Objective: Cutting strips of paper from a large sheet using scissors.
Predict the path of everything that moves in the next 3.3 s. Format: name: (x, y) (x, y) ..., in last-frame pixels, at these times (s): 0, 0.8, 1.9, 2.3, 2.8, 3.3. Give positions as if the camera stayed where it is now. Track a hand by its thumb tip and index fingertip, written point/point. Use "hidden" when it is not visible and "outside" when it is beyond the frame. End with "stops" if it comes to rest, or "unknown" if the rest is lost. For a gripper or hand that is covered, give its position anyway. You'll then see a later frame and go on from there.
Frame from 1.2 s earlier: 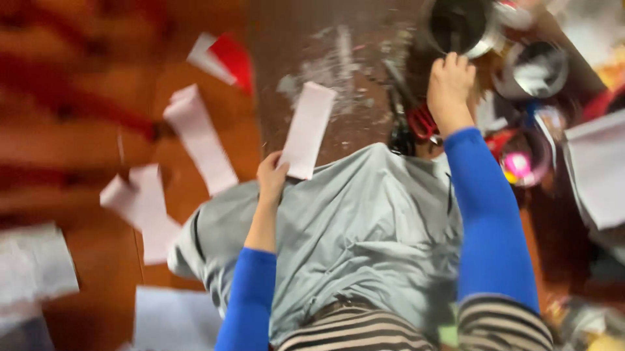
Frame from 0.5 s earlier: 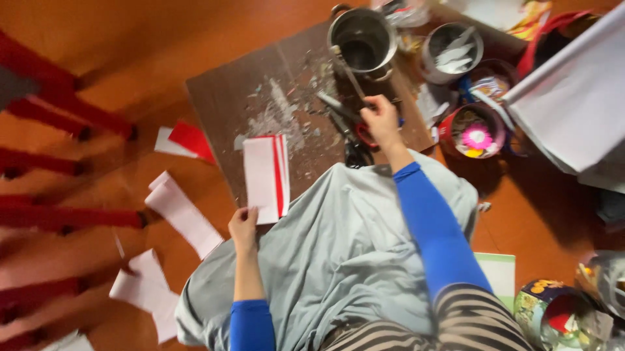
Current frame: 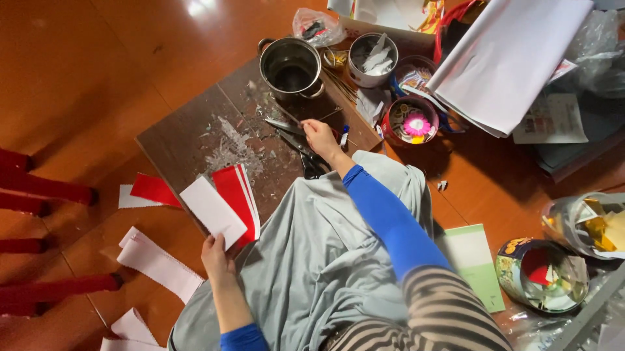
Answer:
stack of white and red paper strips: (223, 207) (226, 199) (241, 209) (244, 200) (236, 205) (244, 205)
thin wooden glue stick: (291, 116) (268, 171) (230, 206) (267, 240) (281, 236) (221, 204)
left hand: (221, 233)/(221, 228) (232, 228)/(233, 228) (253, 230)/(255, 228) (254, 229)/(261, 222) (242, 231)/(250, 222) (252, 234)/(258, 227)
right hand: (304, 124)/(298, 125) (281, 184)/(275, 184) (259, 215)/(242, 207) (298, 241)/(287, 238) (310, 244)/(298, 238) (251, 212)/(236, 205)

